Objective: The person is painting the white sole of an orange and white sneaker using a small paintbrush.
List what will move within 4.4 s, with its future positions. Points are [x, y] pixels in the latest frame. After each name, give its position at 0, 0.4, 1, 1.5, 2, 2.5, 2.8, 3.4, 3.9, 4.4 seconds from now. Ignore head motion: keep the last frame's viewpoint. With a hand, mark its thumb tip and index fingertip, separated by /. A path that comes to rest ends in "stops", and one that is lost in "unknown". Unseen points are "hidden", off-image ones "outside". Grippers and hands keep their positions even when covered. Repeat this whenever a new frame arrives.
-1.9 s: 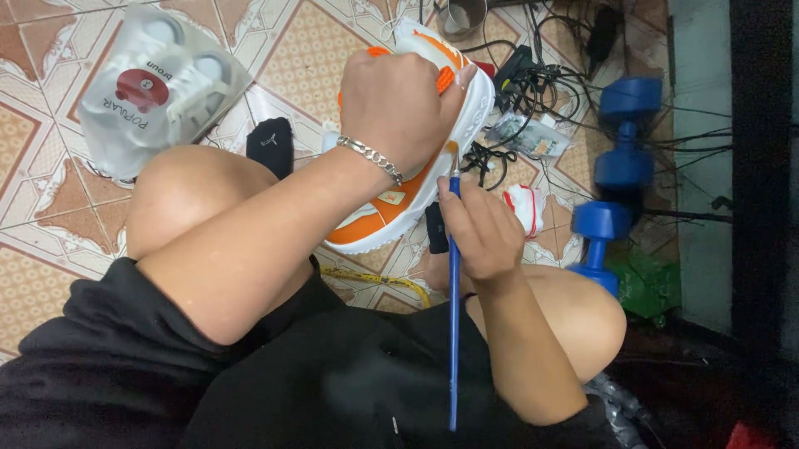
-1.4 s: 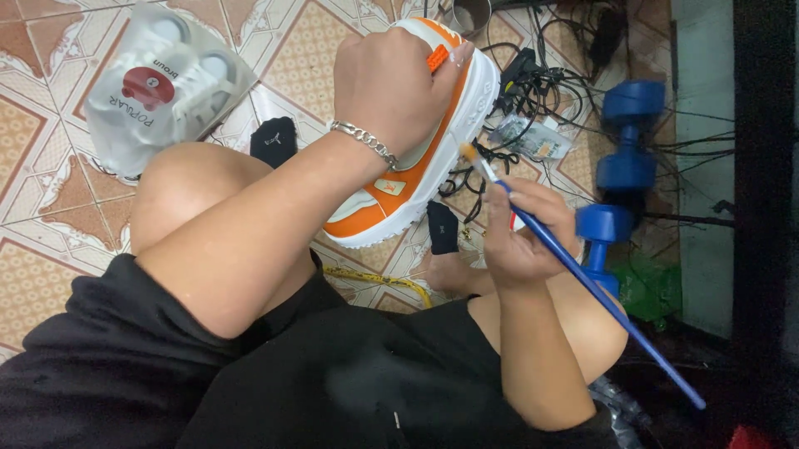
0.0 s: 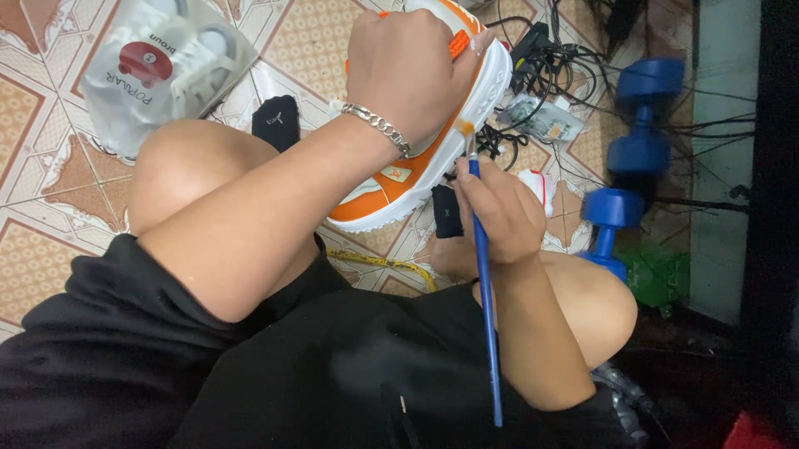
orange and white sneaker: [431, 135] [434, 129] [439, 126] [437, 124] [433, 121] [432, 117] [433, 113] [429, 114] [425, 109] [423, 103]
blue paintbrush: [483, 272] [601, 253] [610, 273] [601, 271] [604, 276] [581, 274] [582, 275] [584, 277] [586, 268] [575, 280]
left hand: [481, 29]/[430, 81] [482, 16]/[422, 70] [484, 7]/[424, 65] [481, 9]/[421, 71] [477, 6]/[414, 65] outside/[420, 63] outside/[420, 23] outside/[411, 57] outside/[412, 53] outside/[401, 39]
right hand: [462, 166]/[469, 175] [538, 169]/[567, 186] [519, 181]/[544, 199] [521, 186]/[559, 202] [500, 184]/[523, 204] [489, 184]/[520, 203] [490, 185]/[519, 203] [487, 186]/[510, 206] [479, 188]/[507, 204] [473, 203]/[501, 218]

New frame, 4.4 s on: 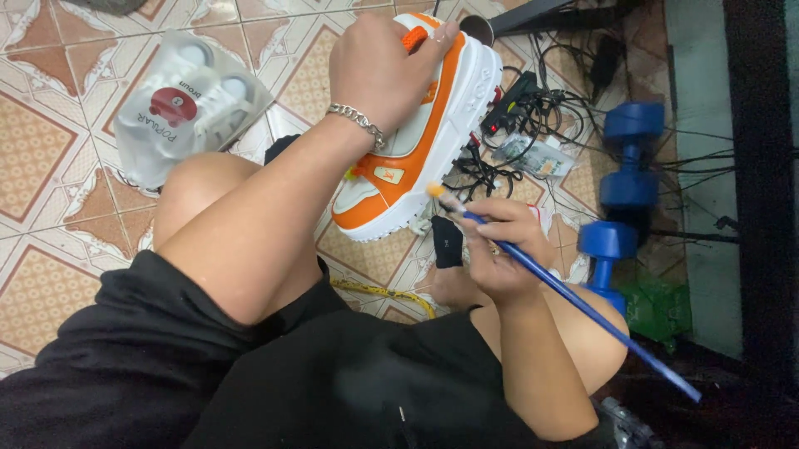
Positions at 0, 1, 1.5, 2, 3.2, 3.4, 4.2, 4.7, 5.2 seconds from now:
orange and white sneaker: [419, 132] [422, 197] [429, 202] [434, 205] [444, 172] [435, 151] [428, 153] stops
blue paintbrush: [562, 289] outside outside outside outside outside [607, 251] [596, 253] [580, 264]
left hand: [449, 25]/[400, 79] [460, 146]/[413, 174] [465, 164]/[419, 179] [465, 172]/[422, 178] [503, 117]/[441, 134] [498, 94]/[435, 110] [489, 84]/[426, 98] [494, 85]/[429, 101] [494, 84]/[434, 103]
right hand: [466, 220]/[490, 232] outside outside outside outside outside [519, 188]/[551, 201] [512, 181]/[538, 195] [490, 191]/[514, 207]

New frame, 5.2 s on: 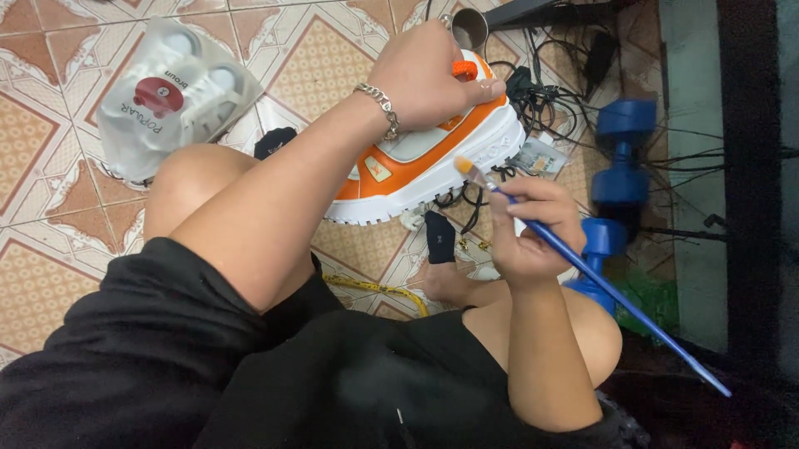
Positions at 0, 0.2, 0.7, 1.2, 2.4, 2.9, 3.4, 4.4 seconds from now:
orange and white sneaker: [427, 147] [427, 148] [424, 147] [420, 151] [424, 152] [426, 155] [425, 156] [420, 165]
blue paintbrush: [588, 272] [604, 271] [589, 273] [620, 273] [591, 285] [606, 282] [596, 285] [612, 270]
left hand: [496, 84]/[434, 102] [497, 85]/[435, 103] [498, 101]/[435, 113] [498, 104]/[435, 112] [500, 103]/[438, 117] [498, 106]/[438, 117] [496, 107]/[442, 121] [493, 105]/[446, 128]
right hand: [494, 195]/[519, 212] [525, 179]/[544, 201] [497, 190]/[518, 210] [536, 176]/[557, 196] [494, 200]/[516, 219] [529, 185]/[546, 211] [506, 199]/[527, 222] [520, 182]/[537, 216]

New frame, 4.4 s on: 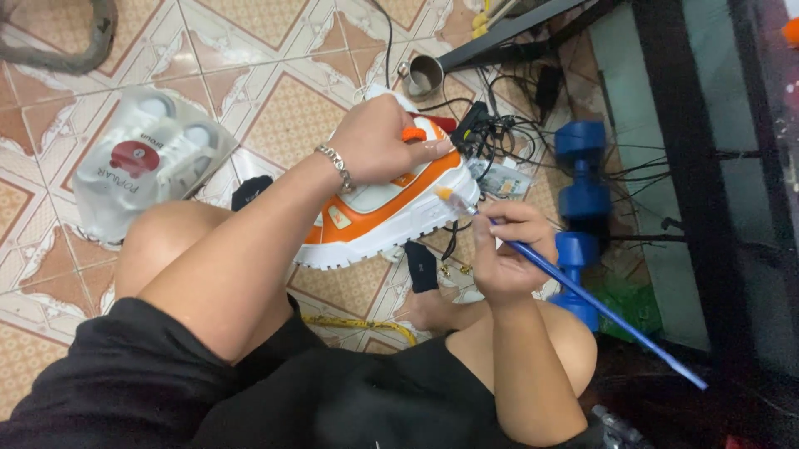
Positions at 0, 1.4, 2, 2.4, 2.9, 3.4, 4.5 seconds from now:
orange and white sneaker: [385, 202] [385, 194] [376, 203] [390, 218] [394, 218] [394, 217] [403, 218]
blue paintbrush: [567, 283] [576, 271] [746, 336] outside outside outside outside
left hand: [444, 142]/[405, 166] [433, 138]/[399, 163] [399, 148]/[358, 178] [407, 172]/[377, 204] [406, 177]/[374, 208] [408, 179]/[374, 208] [430, 161]/[385, 185]
right hand: [474, 210]/[494, 239] [503, 186]/[509, 217] [739, 234]/[757, 269] outside outside outside outside

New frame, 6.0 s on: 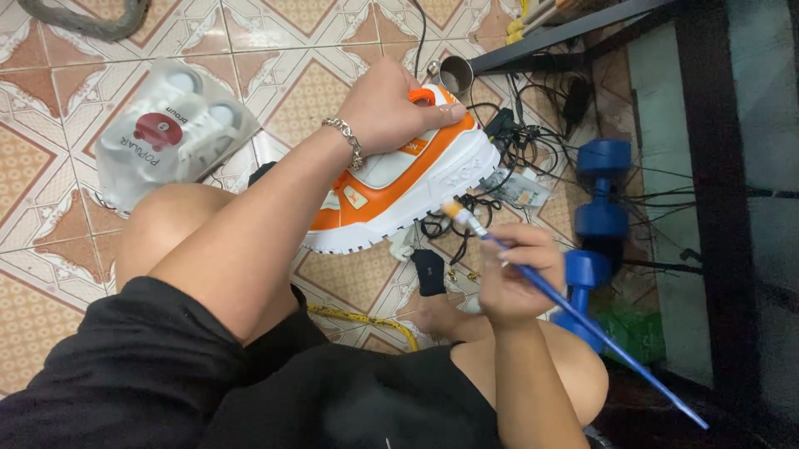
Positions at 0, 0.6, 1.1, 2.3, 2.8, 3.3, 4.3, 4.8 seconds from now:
blue paintbrush: [571, 309] [596, 310] [612, 308] [602, 301] [578, 307] [576, 312] [562, 312] [532, 305]
left hand: [457, 114]/[404, 128] [458, 120]/[401, 131] [459, 125]/[400, 136] [462, 136]/[409, 147] [458, 139]/[406, 152] [457, 138]/[400, 150] [455, 126]/[402, 142] [455, 122]/[402, 143]
right hand: [484, 243]/[511, 257] [520, 226]/[544, 245] [530, 235]/[556, 251] [519, 216]/[541, 233] [497, 220]/[522, 237] [490, 217]/[508, 235] [478, 227]/[497, 238] [459, 228]/[472, 241]

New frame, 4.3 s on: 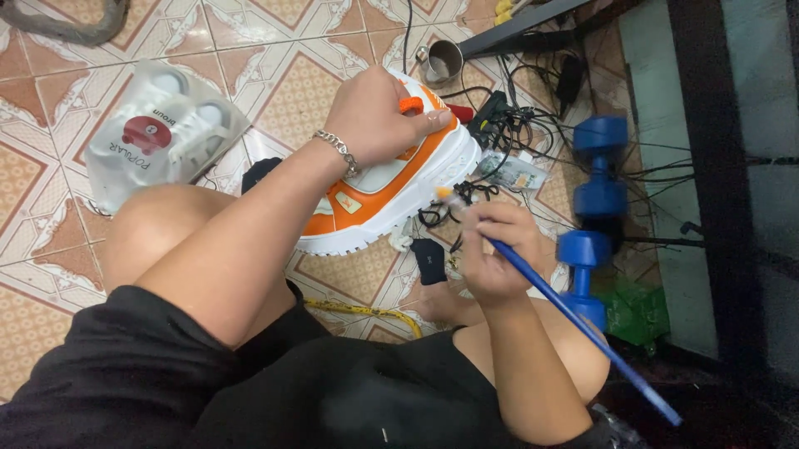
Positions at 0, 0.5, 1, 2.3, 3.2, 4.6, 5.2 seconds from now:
orange and white sneaker: [390, 175] [391, 174] [390, 175] [383, 171] [385, 171] outside [390, 214]
blue paintbrush: [556, 301] [526, 295] [538, 300] [559, 289] [577, 285] [746, 355] outside
left hand: [441, 117]/[389, 137] [442, 113]/[388, 137] [442, 116]/[386, 138] [444, 131]/[385, 146] [446, 129]/[385, 148] outside [388, 159]/[382, 176]
right hand: [468, 219]/[488, 230] [450, 220]/[463, 233] [456, 222]/[472, 236] [482, 209]/[497, 224] [502, 197]/[516, 216] [724, 250]/[757, 284] outside

